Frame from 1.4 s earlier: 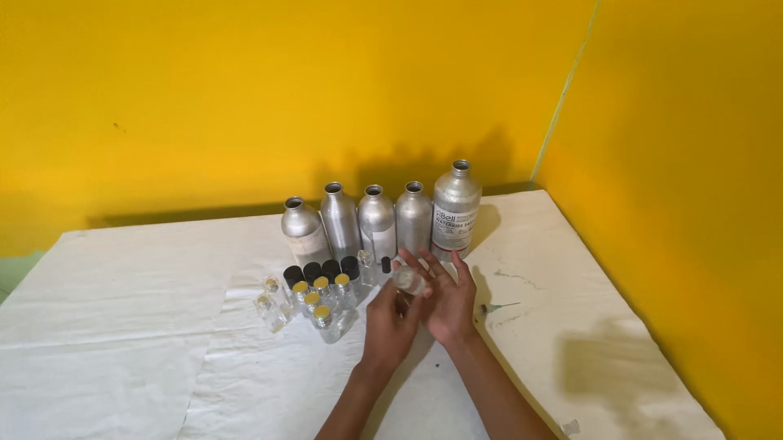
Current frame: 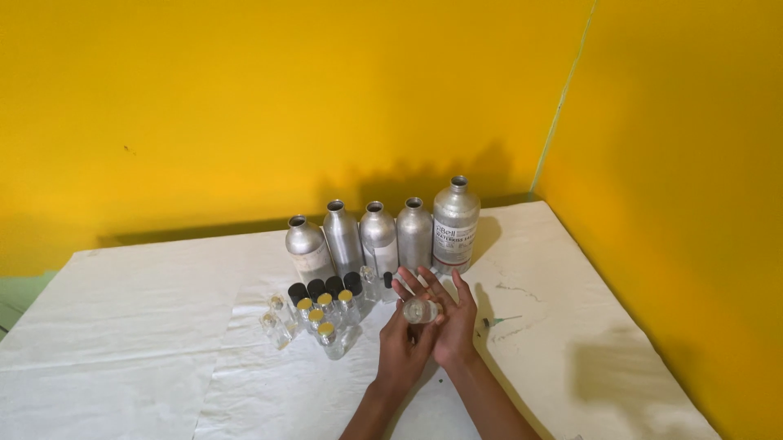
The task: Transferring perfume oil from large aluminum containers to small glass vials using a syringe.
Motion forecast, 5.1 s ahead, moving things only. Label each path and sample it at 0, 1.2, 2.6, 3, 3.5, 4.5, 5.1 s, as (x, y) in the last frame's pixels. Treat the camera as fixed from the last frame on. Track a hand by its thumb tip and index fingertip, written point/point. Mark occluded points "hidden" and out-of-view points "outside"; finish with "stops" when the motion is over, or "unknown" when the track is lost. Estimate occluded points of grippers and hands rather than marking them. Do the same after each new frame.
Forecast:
clear glass vial with gold cap: (421, 310) (404, 308) (425, 303) (413, 304) (416, 301) (412, 301) (421, 304)
left hand: (436, 323)/(431, 299) (426, 313)/(412, 291) (439, 320)/(433, 306) (433, 316)/(428, 300) (434, 312)/(429, 296) (431, 314)/(425, 296) (436, 318)/(429, 306)

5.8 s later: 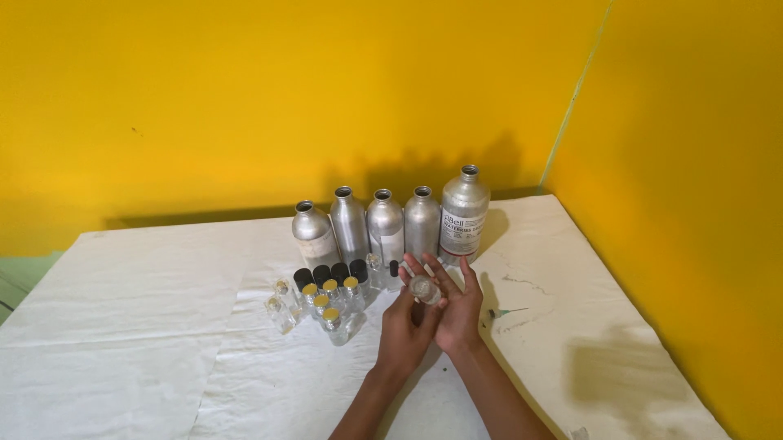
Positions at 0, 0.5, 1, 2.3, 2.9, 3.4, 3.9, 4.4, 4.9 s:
left hand: (441, 306)/(436, 291) (437, 298)/(430, 283) (440, 306)/(433, 293) (432, 307)/(425, 284) (442, 309)/(426, 306) (442, 311)/(434, 287) (436, 305)/(430, 286) (441, 306)/(428, 309) (440, 302)/(429, 312)

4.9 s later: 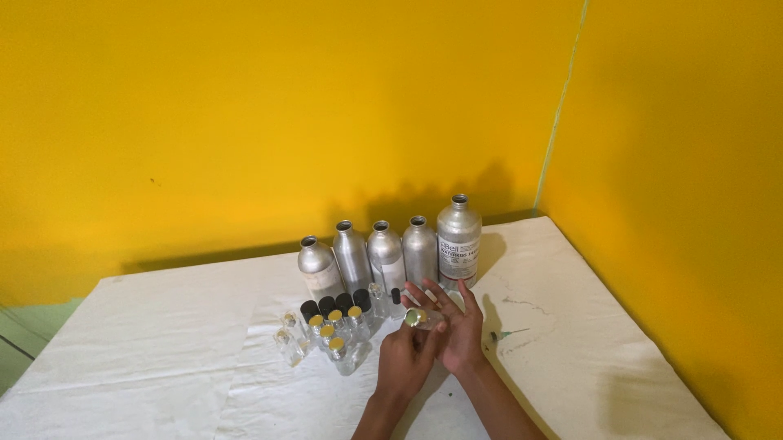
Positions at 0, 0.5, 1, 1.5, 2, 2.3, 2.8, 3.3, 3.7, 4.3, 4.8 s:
left hand: (442, 327)/(432, 338) (433, 323)/(428, 332) (443, 333)/(431, 339) (435, 330)/(430, 315) (447, 333)/(436, 340) (430, 324)/(426, 311) (445, 334)/(432, 332) stops

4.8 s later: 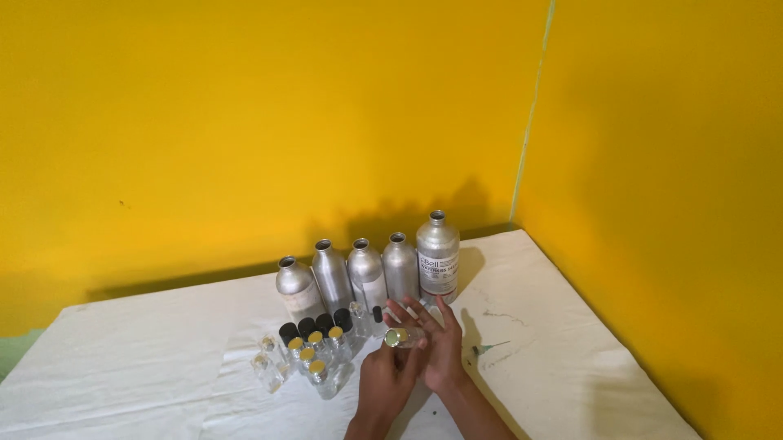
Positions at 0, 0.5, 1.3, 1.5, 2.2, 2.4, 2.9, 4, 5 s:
clear glass vial with gold cap: (405, 337) (405, 333) (414, 341) (404, 340) (422, 337) (418, 337) (414, 330) (418, 339) (406, 355)
left hand: (422, 348)/(411, 355) (423, 347)/(408, 347) (429, 355)/(413, 369) (422, 350)/(414, 356) (420, 343)/(407, 315) (409, 341)/(402, 321) (408, 335)/(401, 315) (429, 357)/(400, 307) (427, 355)/(421, 343)
right hand: (440, 298)/(405, 300) (439, 300)/(400, 301) (447, 304)/(406, 305) (449, 303)/(410, 303) (433, 307)/(417, 309) (433, 306)/(416, 309) (448, 301)/(420, 302) (465, 299)/(427, 294) (449, 302)/(404, 303)

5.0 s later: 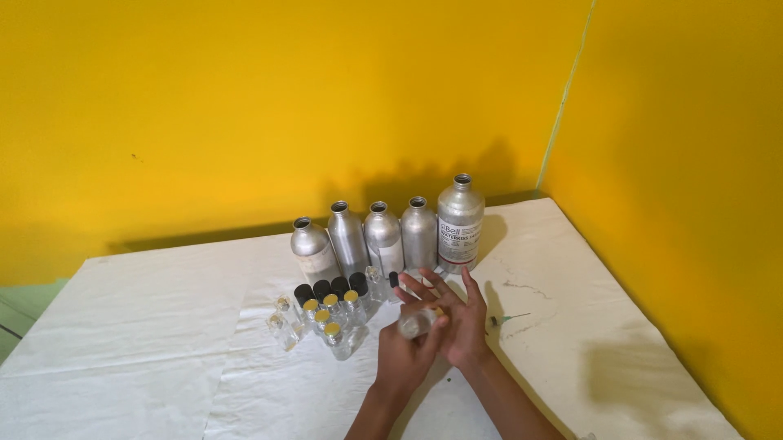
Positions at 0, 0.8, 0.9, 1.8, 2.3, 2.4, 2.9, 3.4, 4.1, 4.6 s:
clear glass vial with gold cap: (421, 321) (421, 313) (422, 312) (415, 311) (410, 312) (424, 312) (416, 317) (405, 312) (413, 310) (430, 308)
left hand: (443, 323)/(436, 311) (443, 318)/(440, 325) (446, 319)/(435, 330) (439, 314)/(435, 305) (433, 313)/(434, 314) (443, 322)/(432, 325) (440, 320)/(435, 310) (430, 311)/(432, 303) (437, 315)/(433, 334) (440, 322)/(423, 305)

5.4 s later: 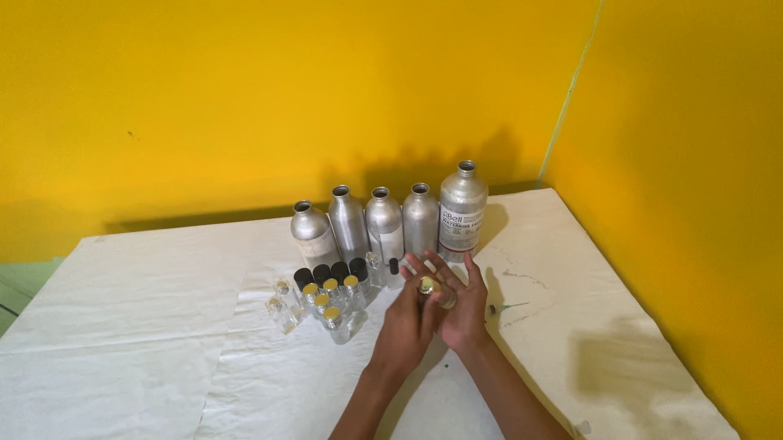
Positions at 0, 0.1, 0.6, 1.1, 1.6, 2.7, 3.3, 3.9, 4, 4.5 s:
clear glass vial with gold cap: (438, 292) (437, 291) (418, 285) (429, 291) (427, 288) (350, 307) stops
left hand: (437, 296)/(431, 278) (435, 295)/(427, 277) (416, 293)/(405, 273) (428, 299)/(422, 273) (425, 291)/(417, 273) (356, 304)/(339, 297) (347, 307)/(333, 302) (347, 307)/(333, 298) (347, 307)/(331, 298) (317, 279)/(312, 284)
right hand: (469, 255)/(425, 252) (469, 254)/(425, 254) (469, 251)/(430, 251) (465, 253)/(422, 252) (458, 256)/(421, 255) (423, 308)/(425, 306) (425, 314)/(423, 310) stops

